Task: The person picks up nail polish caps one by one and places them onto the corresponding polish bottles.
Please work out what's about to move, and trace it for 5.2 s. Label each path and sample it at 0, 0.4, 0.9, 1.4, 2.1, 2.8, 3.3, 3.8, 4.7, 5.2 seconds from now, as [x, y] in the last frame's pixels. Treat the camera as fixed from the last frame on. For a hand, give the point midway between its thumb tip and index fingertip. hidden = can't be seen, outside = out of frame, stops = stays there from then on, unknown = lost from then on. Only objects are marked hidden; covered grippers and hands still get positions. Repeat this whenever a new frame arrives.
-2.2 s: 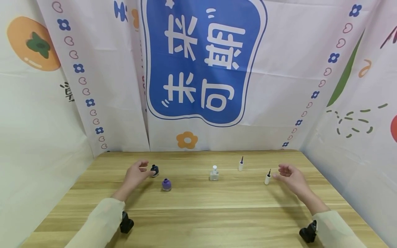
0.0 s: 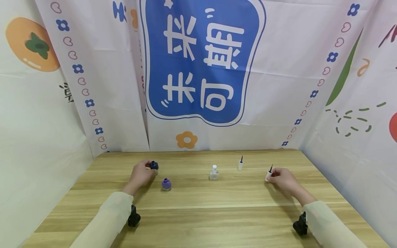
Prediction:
dark blue nail polish bottle: [154, 166] [153, 162] [152, 157] [159, 156] [180, 164] [196, 180] [201, 188] [205, 190] [207, 193] [208, 195]
white nail polish brush cap: [269, 175] [270, 171] [272, 165] [266, 162] [253, 161] [239, 165] [230, 173] [225, 179] [223, 182] [220, 182]
left hand: [150, 168] [149, 163] [148, 157] [155, 157] [177, 166] [193, 181] [198, 189] [201, 192] [203, 194] [205, 197]
right hand: [262, 178] [262, 174] [262, 169] [258, 165] [246, 164] [231, 168] [222, 176] [217, 182] [215, 184] [212, 184]

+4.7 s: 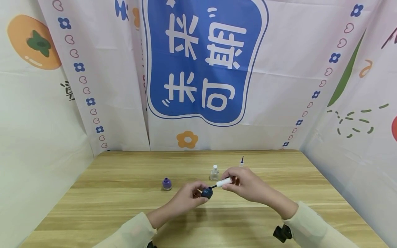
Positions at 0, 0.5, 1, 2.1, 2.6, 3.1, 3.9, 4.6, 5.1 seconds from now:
white nail polish brush cap: [224, 182] [221, 182] [217, 184] stops
right hand: [216, 184] [213, 184] [210, 184] [209, 186] stops

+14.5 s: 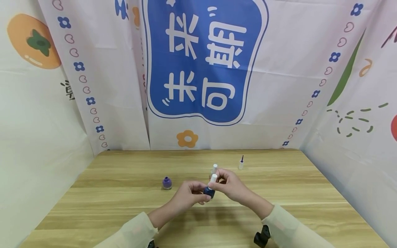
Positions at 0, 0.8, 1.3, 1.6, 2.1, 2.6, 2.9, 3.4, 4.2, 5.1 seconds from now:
dark blue nail polish bottle: [210, 192] [210, 192] [209, 193] [209, 192] [210, 191] [210, 191] [210, 192] [211, 188] [217, 181] [219, 185]
white nail polish brush cap: [213, 180] [213, 180] [213, 181] [213, 181] [213, 180] [213, 180] [213, 180] [213, 177] [218, 172] [221, 176]
left hand: [206, 193] [206, 193] [206, 194] [206, 194] [206, 193] [207, 193] [207, 193] [207, 188] [213, 181] [215, 185]
right hand: [206, 184] [204, 182] [204, 184] [205, 185] [204, 179] [205, 181] [205, 182] [207, 178] [212, 172] [216, 177]

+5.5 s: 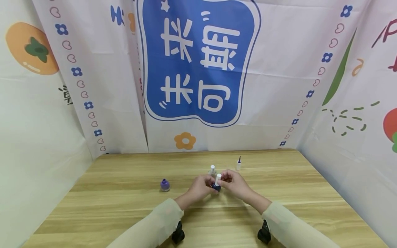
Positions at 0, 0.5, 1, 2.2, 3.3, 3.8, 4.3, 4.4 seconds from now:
left hand: [212, 188] [212, 189] [212, 189] [208, 180] [176, 163] [162, 168] [158, 177] [157, 178]
right hand: [213, 180] [212, 181] [210, 182] [218, 171] [242, 157] [241, 158] [236, 161] [235, 161]

